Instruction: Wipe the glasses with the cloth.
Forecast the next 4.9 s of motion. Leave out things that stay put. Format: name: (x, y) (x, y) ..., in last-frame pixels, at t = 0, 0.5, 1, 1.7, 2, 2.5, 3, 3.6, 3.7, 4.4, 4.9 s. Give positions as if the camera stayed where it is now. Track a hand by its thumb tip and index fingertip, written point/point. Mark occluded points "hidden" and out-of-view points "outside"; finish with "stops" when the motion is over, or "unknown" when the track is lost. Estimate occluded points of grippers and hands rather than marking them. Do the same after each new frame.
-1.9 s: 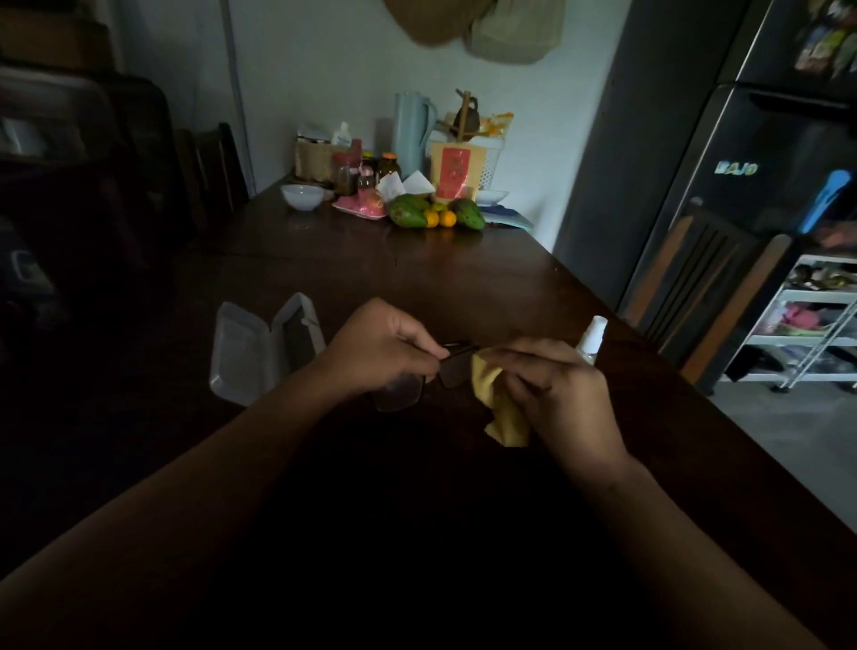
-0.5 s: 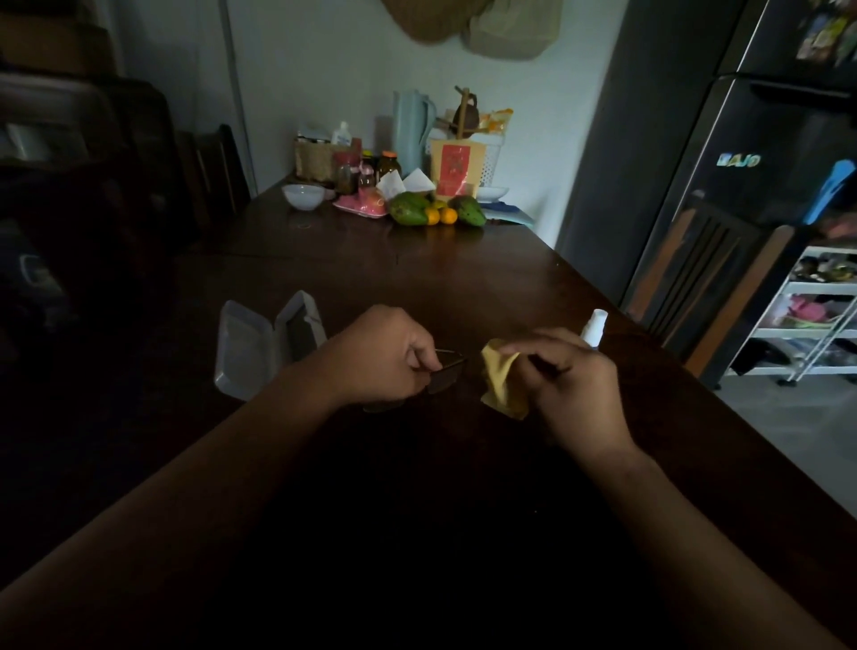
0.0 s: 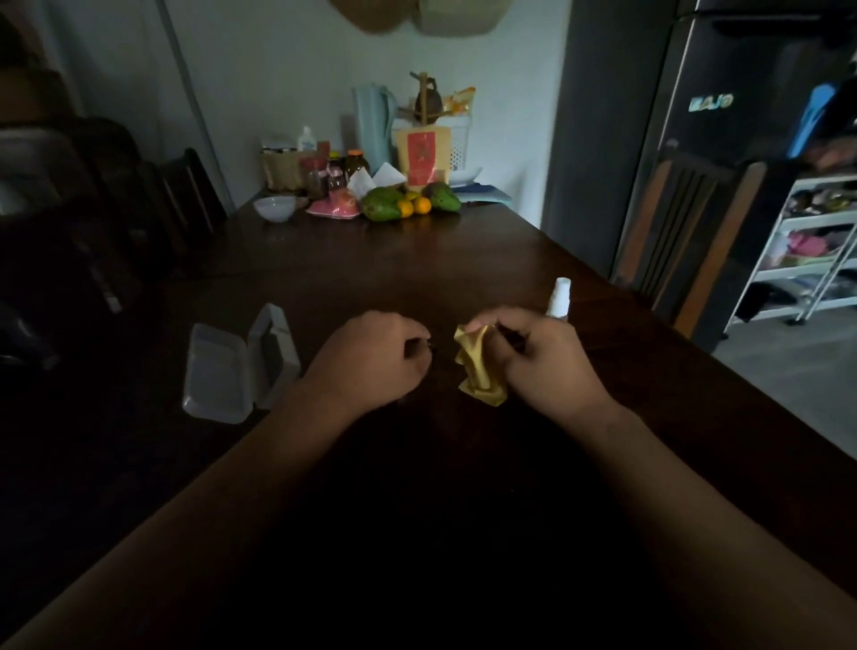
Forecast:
dark-framed eyeglasses: (427, 351) (419, 337) (410, 323) (409, 336) (408, 354) (370, 319) (394, 294) (436, 301) (439, 304) (426, 308) (405, 308)
yellow cleaning cloth: (479, 366) (494, 346) (497, 340) (451, 372) (450, 375) (513, 371) (428, 362) (472, 343) (477, 341) (460, 354) (440, 372)
left hand: (430, 344)/(434, 340) (445, 365)/(438, 364) (402, 361)/(402, 327) (374, 350)/(390, 340) (358, 348)/(392, 344) (317, 318)/(339, 309) (328, 300)/(348, 300) (380, 302)/(385, 307) (380, 302)/(388, 307) (349, 300)/(374, 297) (331, 304)/(355, 300)
right hand: (488, 330)/(468, 329) (499, 317)/(484, 292) (501, 311)/(492, 283) (442, 371)/(418, 304) (444, 370)/(422, 326) (520, 340)/(472, 298) (436, 324)/(429, 293) (479, 303)/(469, 295) (482, 301)/(476, 293) (463, 326)/(450, 307) (440, 357)/(427, 352)

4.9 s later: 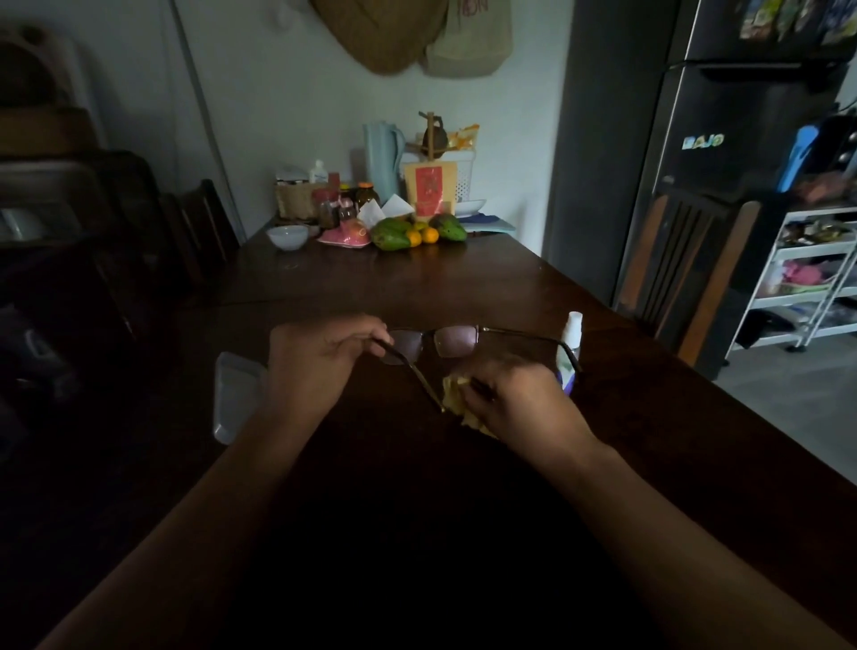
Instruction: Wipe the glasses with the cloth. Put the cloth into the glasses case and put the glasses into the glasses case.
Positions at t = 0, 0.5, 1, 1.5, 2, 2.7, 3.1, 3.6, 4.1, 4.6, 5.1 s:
dark-framed eyeglasses: (428, 340) (384, 332) (355, 417) (328, 432) (318, 442) (330, 438) (326, 439) (344, 433) (359, 428) stops
yellow cleaning cloth: (463, 402) (490, 410) (501, 400) (276, 350) (304, 381) (313, 373) stops
left hand: (358, 337)/(382, 333) (316, 335)/(335, 338) (292, 414)/(308, 405) (274, 464)/(292, 454) (266, 475)/(290, 457) (275, 481)/(294, 472) (279, 473)/(289, 450) (258, 478)/(281, 461) (296, 462)/(300, 453) (325, 439)/(328, 432) (324, 430)/(320, 431)
right hand: (460, 388)/(448, 382) (494, 392)/(478, 392) (494, 383)/(482, 374) (267, 338)/(250, 318) (275, 354)/(269, 349) (290, 341)/(279, 338) (368, 348)/(334, 334) (434, 466)/(415, 455) (436, 468)/(421, 459) (430, 470)/(416, 459) (426, 465)/(411, 450)

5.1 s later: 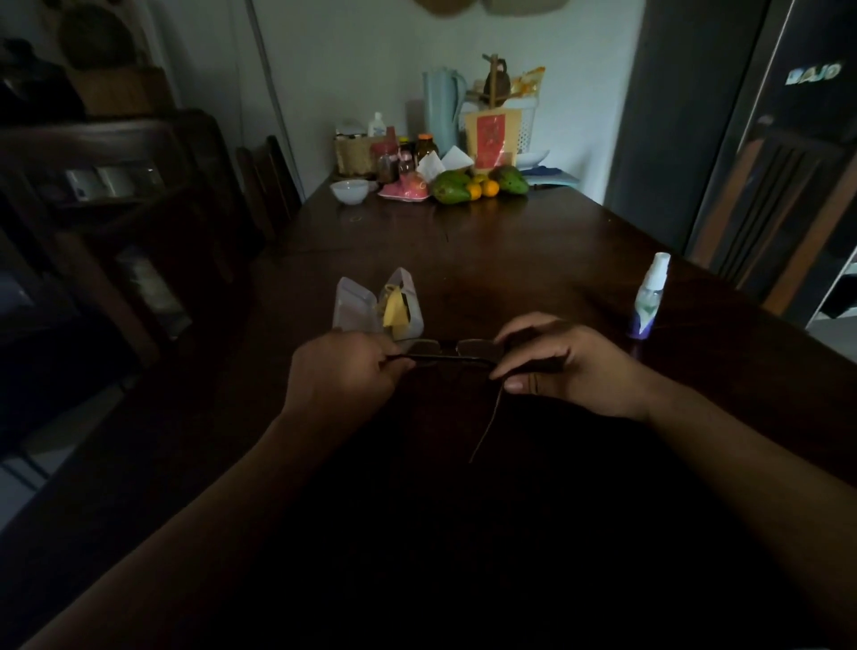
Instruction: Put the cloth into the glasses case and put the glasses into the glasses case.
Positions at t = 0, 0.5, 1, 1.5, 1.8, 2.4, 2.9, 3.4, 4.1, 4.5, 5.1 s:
dark-framed eyeglasses: (449, 351) (450, 359) (452, 377) (439, 380) (431, 405) (428, 399) (439, 374) (423, 275) (390, 323) (385, 330) (383, 333)
yellow cleaning cloth: (395, 307) (395, 307) (395, 307) (395, 307) (383, 313) (378, 319) (377, 335) (375, 343) stops
translucent plastic glasses case: (379, 306) (379, 306) (379, 306) (375, 315) (366, 317) (364, 317) (372, 323) stops
left hand: (413, 355)/(407, 357) (417, 365)/(414, 372) (413, 374)/(410, 373) (349, 332)/(316, 304) (326, 328)/(328, 332) (316, 325)/(315, 307) (323, 322)/(324, 298) (328, 320)/(327, 294) (325, 322)/(327, 297) (325, 321)/(326, 294) (325, 319)/(325, 288)
right hand: (510, 389)/(494, 376) (496, 367)/(489, 353) (511, 355)/(468, 354) (455, 357)/(417, 376) (442, 386)/(418, 392) (436, 404)/(423, 394) (456, 380)/(440, 383) (437, 288)/(417, 287) (396, 318)/(384, 322) (404, 323)/(373, 333) (406, 317)/(383, 323)

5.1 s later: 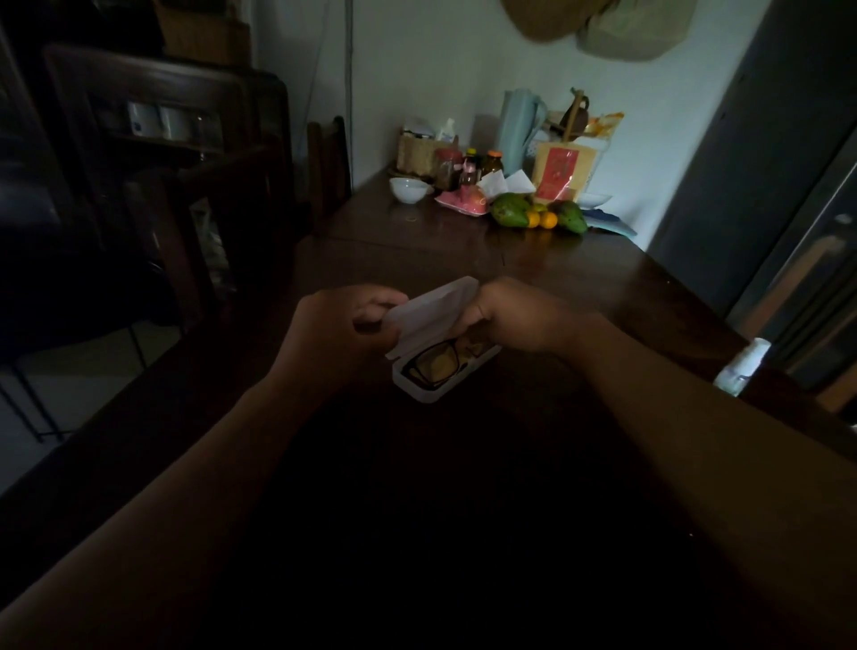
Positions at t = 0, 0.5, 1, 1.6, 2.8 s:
translucent plastic glasses case: (439, 342) (446, 343) (455, 355) (449, 356) (471, 333)
left hand: (401, 327)/(409, 295) (396, 329)/(407, 303) (427, 349)/(431, 329) (423, 339)/(434, 331) (468, 373)/(466, 325)
right hand: (470, 339)/(445, 340) (475, 265)/(465, 254) (466, 301)/(462, 321) (474, 337)/(464, 326) (495, 339)/(486, 338)

